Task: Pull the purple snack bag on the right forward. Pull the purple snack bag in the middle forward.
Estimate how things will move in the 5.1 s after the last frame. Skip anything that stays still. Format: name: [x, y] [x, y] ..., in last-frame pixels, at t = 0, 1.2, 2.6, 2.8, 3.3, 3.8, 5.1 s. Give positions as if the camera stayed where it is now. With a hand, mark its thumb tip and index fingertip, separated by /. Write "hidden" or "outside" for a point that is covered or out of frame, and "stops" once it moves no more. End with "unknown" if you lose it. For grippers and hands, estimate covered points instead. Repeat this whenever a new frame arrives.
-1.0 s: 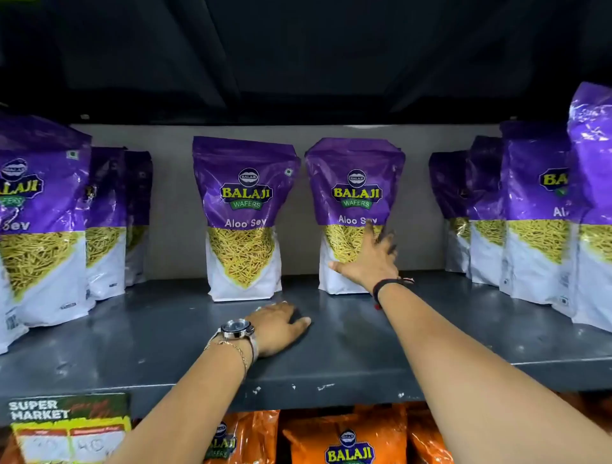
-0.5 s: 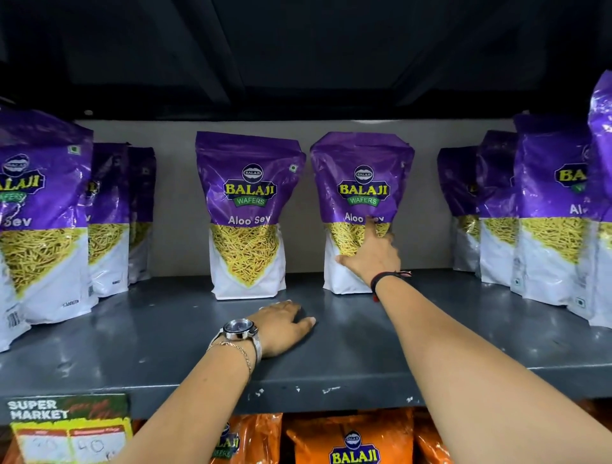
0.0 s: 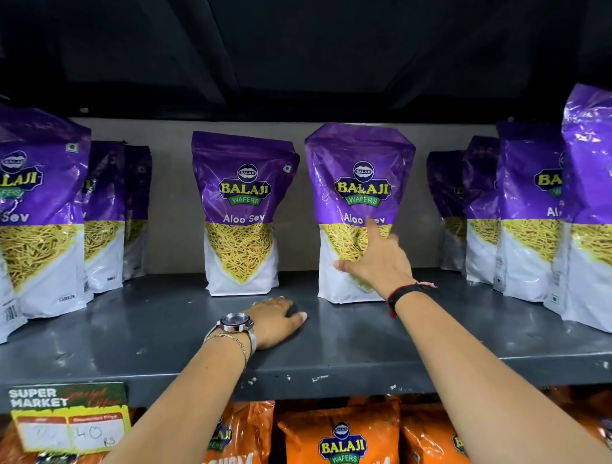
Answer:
purple Balaji Aloo Sev bag: [359, 212] [384, 216] [375, 217] stops
purple Balaji Aloo Sev bag: [243, 212] [243, 212] [243, 212] [243, 212] [245, 213] [238, 214] [210, 218]
left hand: [306, 312]/[293, 297] [306, 312]/[294, 307] [175, 312]/[174, 307] [178, 311]/[176, 304] [179, 312]/[176, 308] [181, 312]/[177, 304] [179, 311]/[178, 311]
right hand: [335, 263]/[368, 217] [348, 287]/[398, 216] [203, 256]/[237, 208] [205, 260]/[249, 213] [210, 260]/[247, 213] [199, 268]/[238, 216] [160, 297]/[219, 214]

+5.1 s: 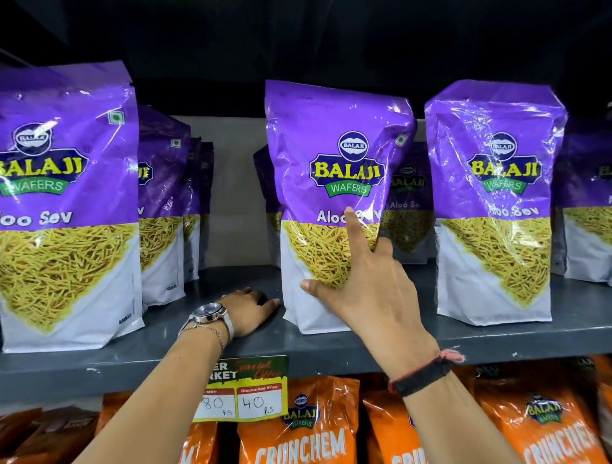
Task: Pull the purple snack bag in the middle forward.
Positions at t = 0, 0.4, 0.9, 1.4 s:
right hand: [300, 280]/[348, 203] [299, 291]/[355, 201] [294, 298]/[371, 190] [296, 298]/[329, 218]

